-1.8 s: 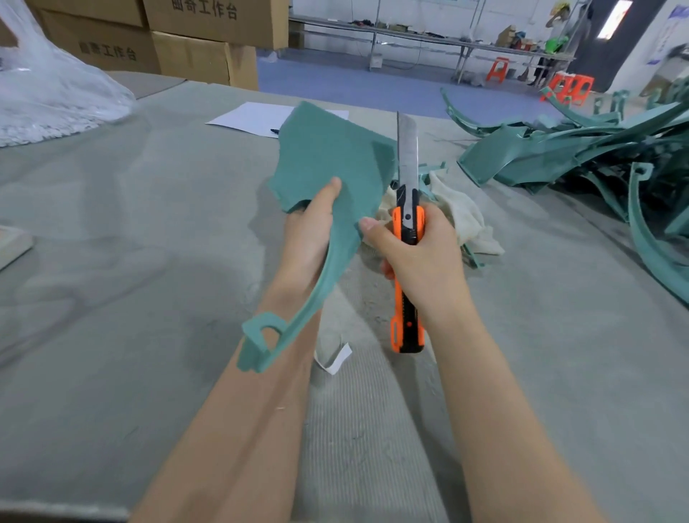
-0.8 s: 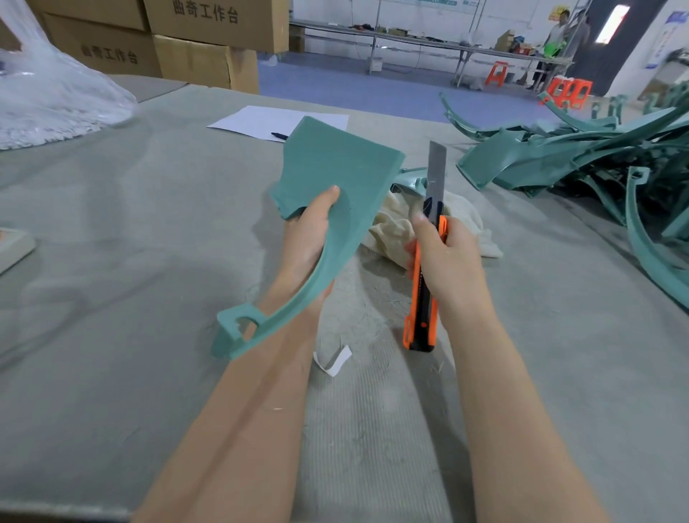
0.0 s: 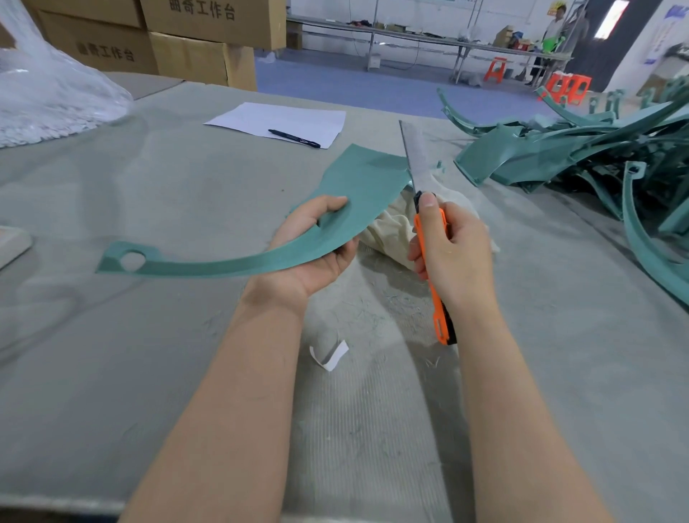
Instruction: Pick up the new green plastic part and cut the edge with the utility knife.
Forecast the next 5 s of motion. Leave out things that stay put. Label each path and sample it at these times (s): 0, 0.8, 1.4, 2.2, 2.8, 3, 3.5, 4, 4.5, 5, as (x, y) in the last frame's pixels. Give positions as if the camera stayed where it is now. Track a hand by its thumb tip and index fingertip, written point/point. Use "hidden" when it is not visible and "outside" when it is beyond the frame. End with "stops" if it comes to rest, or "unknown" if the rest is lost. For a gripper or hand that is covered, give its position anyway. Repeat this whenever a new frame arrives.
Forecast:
green plastic part with long curved arm: (357, 196) (366, 186) (361, 188) (335, 197) (331, 186) (335, 188) (331, 194) (260, 170) (256, 188) (299, 175)
orange and black utility knife: (431, 232) (440, 224) (464, 228) (390, 243) (360, 258) (397, 241) (381, 256) (329, 276) (376, 242) (330, 254)
left hand: (352, 204)/(350, 205) (360, 192)/(371, 187) (354, 192)/(360, 185) (344, 199)/(350, 201) (330, 198)/(334, 193) (336, 195)/(342, 191) (337, 196)/(338, 197) (270, 191)/(280, 184) (265, 195)/(265, 186) (291, 206)/(307, 217)
right hand: (426, 193)/(419, 235) (405, 197)/(429, 211) (440, 210)/(447, 213) (375, 208)/(387, 256) (337, 232)/(356, 274) (386, 205)/(393, 255) (359, 219)/(365, 262) (271, 317)/(327, 285) (349, 234)/(367, 245) (276, 273)/(334, 264)

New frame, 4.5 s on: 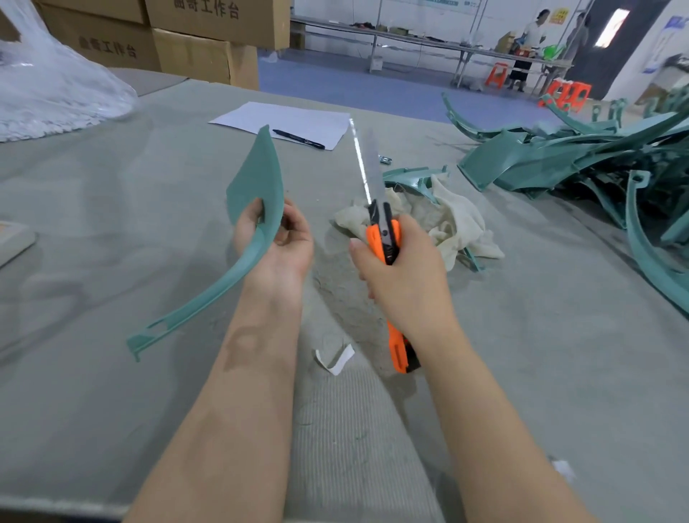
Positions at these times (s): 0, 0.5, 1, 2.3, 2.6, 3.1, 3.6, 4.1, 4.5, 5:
green plastic part with long curved arm: (264, 189) (307, 176) (358, 178) (394, 211) (388, 188) (364, 215) (317, 179) (357, 195) stops
orange and black utility knife: (384, 246) (339, 257) (450, 239) (475, 246) (444, 236) (456, 242) (396, 246) (450, 234) (428, 229) (405, 239)
left hand: (273, 196)/(272, 187) (298, 208)/(314, 219) (354, 191)/(356, 181) (328, 159)/(380, 191) (365, 160)/(386, 173) (334, 181)/(358, 184) (345, 182)/(349, 185) (340, 199)/(343, 194) (340, 197)/(342, 201) (343, 198)/(347, 207)
right hand: (357, 238)/(375, 248) (286, 275)/(344, 267) (440, 197)/(434, 221) (455, 213)/(459, 214) (426, 203)/(434, 209) (423, 221)/(428, 206) (364, 221)/(378, 226) (461, 179)/(430, 227) (423, 181)/(429, 236) (388, 196)/(403, 249)

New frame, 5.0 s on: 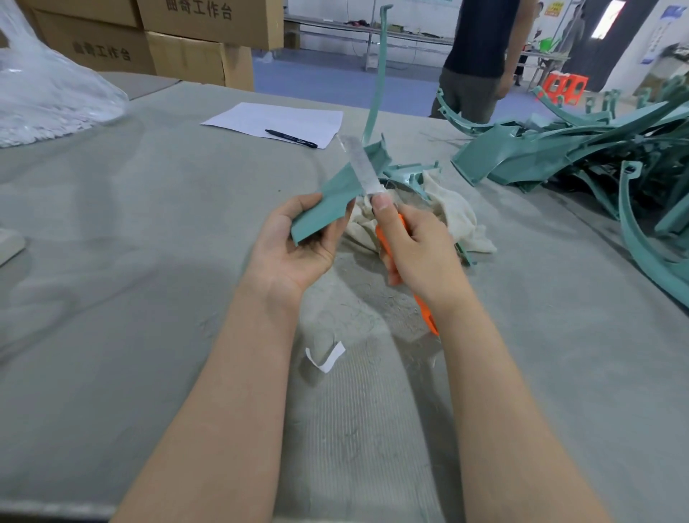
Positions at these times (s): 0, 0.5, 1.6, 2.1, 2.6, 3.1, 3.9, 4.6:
green plastic part with long curved arm: (339, 192) (337, 190) (340, 180) (317, 183) (318, 177) (309, 184) (312, 178) (333, 199)
orange and black utility knife: (393, 235) (388, 233) (367, 254) (377, 225) (344, 244) (364, 226) (342, 247) (395, 222)
left hand: (331, 196)/(333, 205) (323, 197)/(329, 200) (323, 203)/(333, 196) (308, 193)/(318, 193) (312, 201)/(322, 185) (302, 196)/(306, 195) (306, 198)/(311, 184) (325, 194)/(332, 196)
right hand: (375, 193)/(391, 245) (372, 188)/(382, 242) (346, 210)/(358, 257) (353, 192)/(373, 243) (319, 215)/(348, 259) (340, 198)/(368, 245) (311, 227)/(343, 263) (387, 181)/(394, 235)

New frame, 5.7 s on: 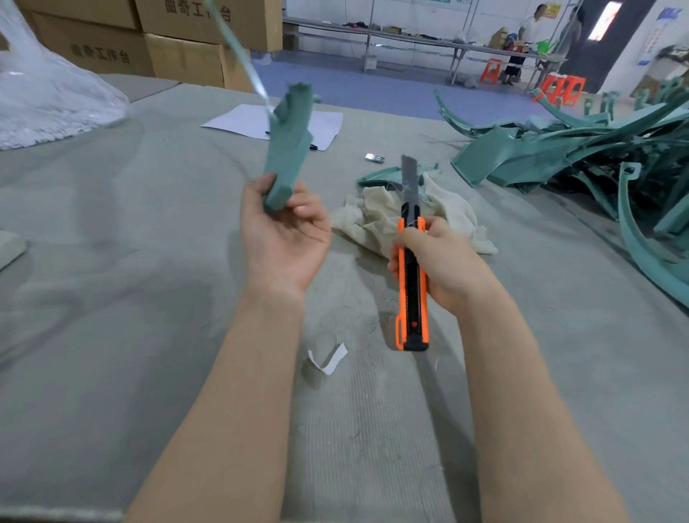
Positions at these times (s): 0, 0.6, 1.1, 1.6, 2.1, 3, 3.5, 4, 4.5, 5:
green plastic part with long curved arm: (287, 146) (342, 152) (259, 161) (345, 169) (284, 171) (369, 197) (360, 278) (332, 334) (306, 358) (293, 367)
orange and black utility knife: (411, 257) (396, 269) (414, 280) (396, 276) (447, 220) (443, 220) (439, 248) (408, 251) (429, 227) (416, 232)
left hand: (288, 175)/(296, 166) (331, 179)/(358, 156) (265, 181)/(267, 162) (327, 189)/(360, 178) (283, 187)/(288, 174) (272, 220)/(281, 215) (309, 172)/(353, 192) (333, 188)/(340, 212) (367, 221)/(371, 240) (360, 219)/(378, 227)
right hand: (394, 237)/(401, 232) (366, 254)/(359, 239) (380, 265)/(369, 242) (365, 255)/(356, 238) (431, 208)/(428, 203) (414, 201)/(435, 211) (398, 243)/(407, 234) (398, 206)/(371, 246) (422, 191)/(414, 226) (403, 200)/(405, 236)

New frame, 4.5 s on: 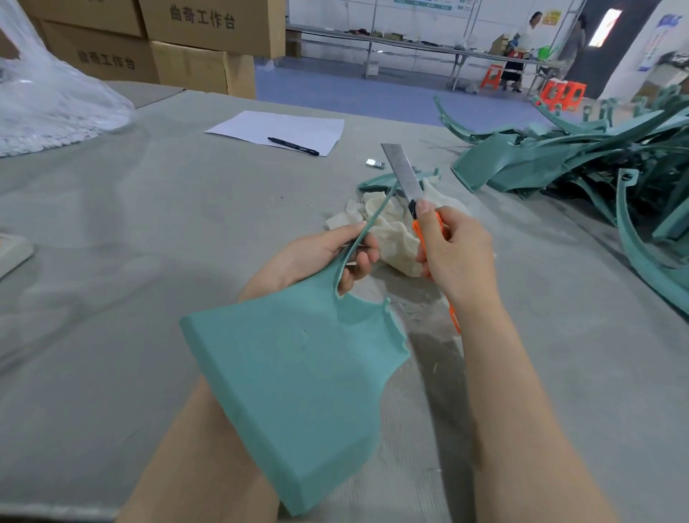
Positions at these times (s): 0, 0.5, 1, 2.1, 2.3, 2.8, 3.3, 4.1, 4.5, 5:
green plastic part with long curved arm: (307, 361) (294, 369) (288, 365) (292, 366) (284, 362) (283, 363) (281, 364) (282, 358) (299, 364) (295, 359)
orange and black utility knife: (428, 232) (416, 237) (402, 249) (389, 260) (378, 269) (371, 289) (373, 299) (385, 289) (397, 244) (358, 258)
left hand: (367, 226)/(371, 245) (361, 224)/(378, 232) (359, 220)/(375, 229) (354, 219)/(352, 233) (347, 222)/(344, 230) (341, 207)/(338, 220) (341, 198)/(343, 217) (342, 208)/(343, 223) (350, 209)/(351, 227) unknown
right hand: (422, 197)/(413, 232) (403, 206)/(404, 241) (388, 218)/(389, 254) (375, 227)/(382, 266) (363, 237)/(375, 275) (343, 260)/(360, 299) (340, 272)/(345, 307) (355, 247)/(361, 295) (355, 244)/(367, 253) (324, 280)/(339, 287)

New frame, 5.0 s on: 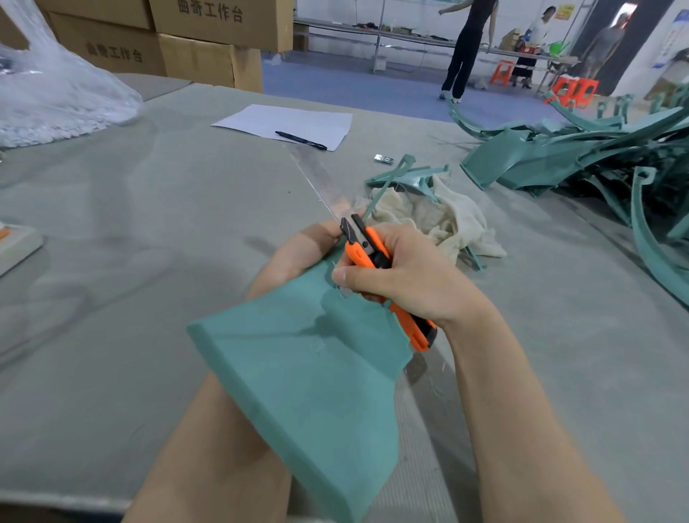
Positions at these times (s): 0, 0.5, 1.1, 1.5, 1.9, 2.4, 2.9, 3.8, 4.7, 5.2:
green plastic part with long curved arm: (301, 354) (296, 349) (306, 366) (307, 372) (306, 361) (306, 361) (309, 353) (336, 345) (336, 348) (382, 303)
orange and black utility knife: (368, 253) (406, 229) (422, 242) (433, 225) (427, 228) (403, 242) (399, 263) (389, 301) stops
right hand: (333, 276)/(348, 282) (359, 236)/(374, 244) (411, 188)/(395, 233) (423, 188)/(423, 232) (415, 196)/(420, 233) (386, 218)/(396, 258) (379, 221)/(373, 260) (359, 221)/(368, 242) (384, 208)/(371, 214) (476, 178)/(480, 194)

